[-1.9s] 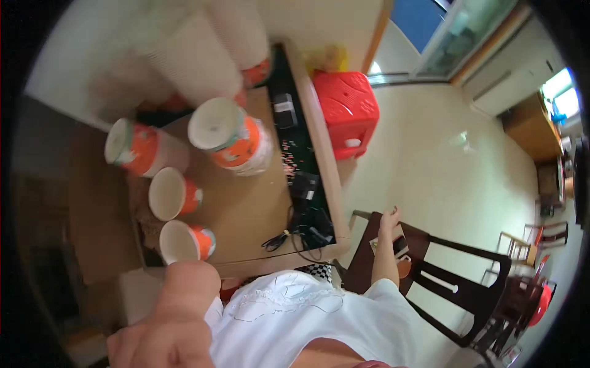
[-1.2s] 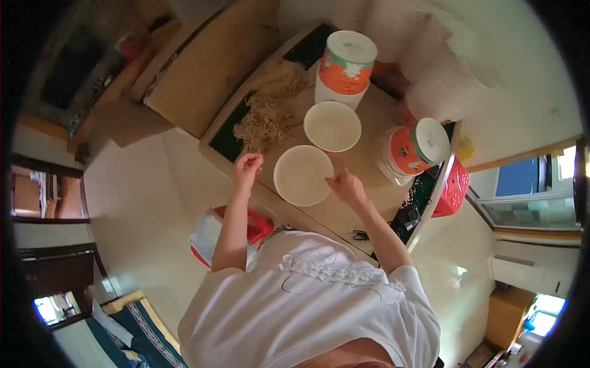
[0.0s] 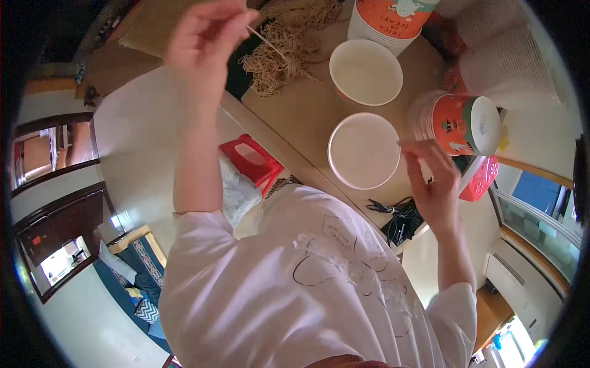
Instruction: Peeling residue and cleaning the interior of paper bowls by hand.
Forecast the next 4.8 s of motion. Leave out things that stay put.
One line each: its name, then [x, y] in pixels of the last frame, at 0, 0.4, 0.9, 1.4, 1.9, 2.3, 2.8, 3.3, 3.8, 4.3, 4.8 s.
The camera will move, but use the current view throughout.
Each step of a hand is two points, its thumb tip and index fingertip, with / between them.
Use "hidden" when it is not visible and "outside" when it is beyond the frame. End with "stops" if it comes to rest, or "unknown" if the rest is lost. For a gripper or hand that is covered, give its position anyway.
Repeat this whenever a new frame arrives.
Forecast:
orange paper bucket with white interior: [364, 151] [364, 151] [364, 151] [364, 151] [364, 151] [364, 151] [359, 150] [358, 141] [358, 141] [360, 143] [362, 139]
piece of tan twine: [266, 42] [391, 115] [394, 176] [397, 179] [396, 183] [393, 170] [393, 148] [392, 158] [390, 162] [376, 171] [381, 154]
left hand: [243, 22]/[237, 11] [365, 134]/[391, 88] [382, 158]/[386, 152] [393, 168]/[389, 184] [391, 186]/[388, 188] [389, 172]/[387, 168] [383, 152]/[385, 142] [381, 163]/[382, 155] [385, 165]/[382, 163] [380, 150]/[382, 150] [382, 149]/[380, 150]
right hand: [412, 157]/[405, 146] [359, 144]/[374, 50] [402, 182]/[404, 180] [399, 183]/[401, 181] [400, 185]/[400, 180] [398, 173]/[399, 170] [398, 150]/[394, 147] [393, 161]/[390, 159] [390, 165]/[388, 161] [360, 189]/[358, 182] [386, 153]/[388, 151]

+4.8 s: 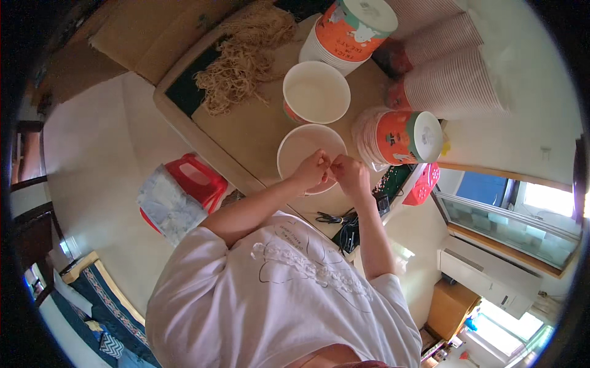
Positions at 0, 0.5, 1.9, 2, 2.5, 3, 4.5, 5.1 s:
left hand: [330, 164]/[327, 164] [335, 182]/[330, 176] [327, 168]/[328, 169] [328, 169]/[329, 170] [326, 172]/[328, 171] [320, 166]/[320, 164] [321, 168]/[321, 170] [324, 172]/[322, 172]
right hand: [334, 166]/[336, 164] [338, 167]/[336, 166] [335, 175]/[335, 169] [333, 174]/[333, 171] [330, 173]/[332, 171] [325, 174]/[332, 166] [325, 176]/[330, 174] [330, 175]/[330, 175]

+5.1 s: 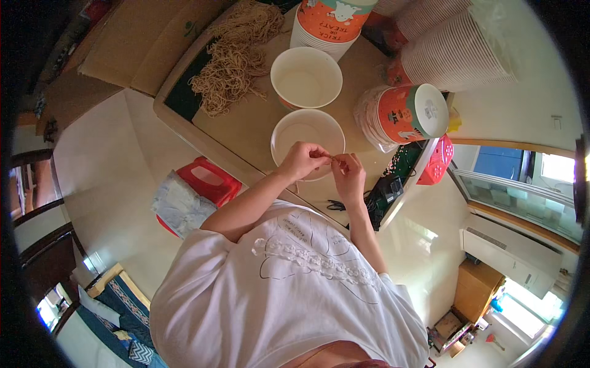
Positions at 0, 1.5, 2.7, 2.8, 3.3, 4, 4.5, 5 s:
orange paper bucket with white interior: [308, 140] [308, 140] [308, 146] [308, 146] [307, 145] [305, 145] [307, 145] [313, 163]
piece of tan twine: [332, 157] [326, 154] [327, 153] [326, 153] [326, 153] [334, 171] [299, 163] [293, 172]
left hand: [328, 159]/[327, 159] [323, 150]/[323, 154] [321, 151]/[318, 153] [321, 152]/[319, 153] [320, 150]/[317, 148] [330, 171]/[326, 172] [286, 151]/[285, 147] [337, 166]/[335, 167]
right hand: [335, 162]/[335, 161] [330, 161]/[332, 158] [331, 162]/[331, 159] [331, 162]/[331, 159] [330, 161]/[331, 158] [339, 177]/[338, 173] [326, 182]/[317, 175] [303, 205]/[296, 198]

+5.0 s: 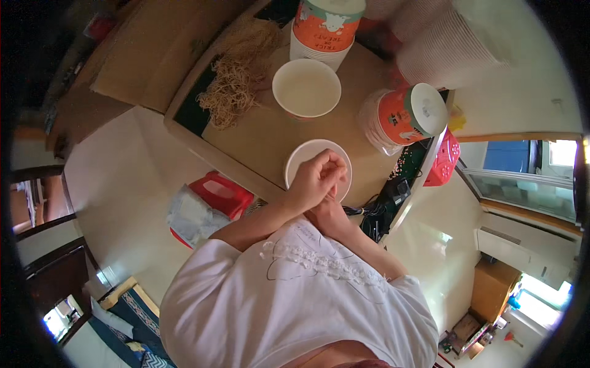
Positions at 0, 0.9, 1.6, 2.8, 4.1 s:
orange paper bucket with white interior: [318, 168] [312, 165] [321, 159] [343, 155] [357, 159]
piece of tan twine: [298, 178] [292, 191] [294, 166] [357, 173] [368, 179]
left hand: [340, 169]/[339, 170] [332, 219]/[330, 216] [326, 183]/[329, 166] [355, 183]/[362, 172] [367, 173]/[363, 177]
right hand: [311, 210]/[304, 204] [383, 164]/[373, 166] [349, 182]/[347, 175] [369, 183]/[369, 179] [372, 189]/[366, 188]

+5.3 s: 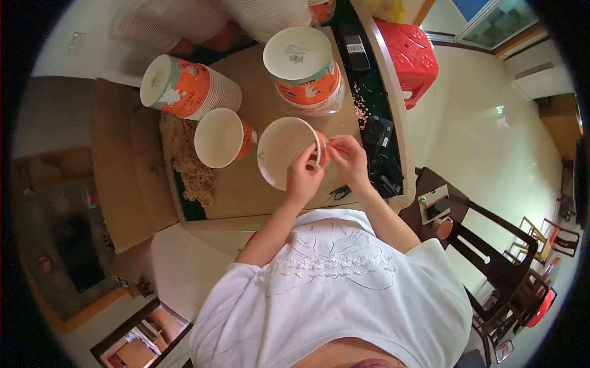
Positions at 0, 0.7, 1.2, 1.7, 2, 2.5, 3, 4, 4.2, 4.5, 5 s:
orange paper bucket with white interior: [291, 153] [292, 153] [295, 159] [302, 168] [322, 169] [320, 167] [320, 164] [311, 159] [310, 159] stops
piece of tan twine: [321, 150] [292, 166] [310, 165] [324, 174] [338, 182] [334, 165] [331, 167] [335, 169] [333, 166] stops
left hand: [321, 166]/[318, 144] [306, 168]/[308, 157] [315, 163]/[318, 160] [314, 157]/[315, 157] [316, 154]/[317, 155] [344, 173]/[334, 164] [327, 156]/[326, 157] [335, 181]/[332, 178] [337, 175]/[333, 172] [340, 174]/[334, 172] [332, 160]/[333, 165]
right hand: [329, 149]/[332, 144] [313, 159]/[318, 155] [327, 164]/[328, 158] [333, 175]/[330, 169] [331, 158]/[330, 154] [341, 158]/[341, 155] [342, 167]/[342, 164] [342, 159]/[341, 158] stops

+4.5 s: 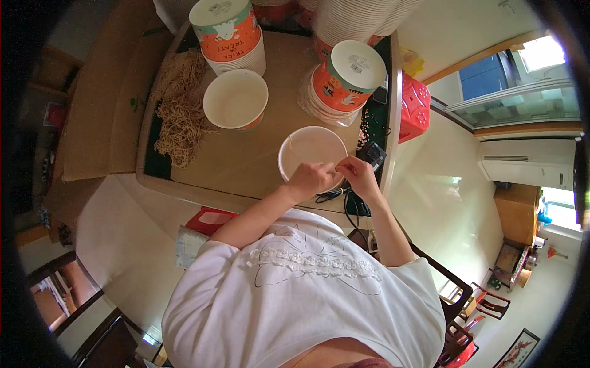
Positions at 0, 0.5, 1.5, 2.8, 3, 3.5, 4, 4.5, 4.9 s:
piece of tan twine: [335, 169] [334, 169] [327, 170] stops
left hand: [338, 179]/[332, 176] [330, 165]/[330, 170] [324, 169]/[325, 168] [321, 167]/[319, 167] [321, 165]/[320, 166] [322, 166]/[322, 165] [319, 162]/[318, 162] [320, 159]/[316, 157] [323, 169]/[319, 169]
right hand: [340, 169]/[340, 168] [337, 170]/[338, 169] [330, 174]/[330, 172] [327, 173]/[328, 170] [328, 173]/[328, 169] stops

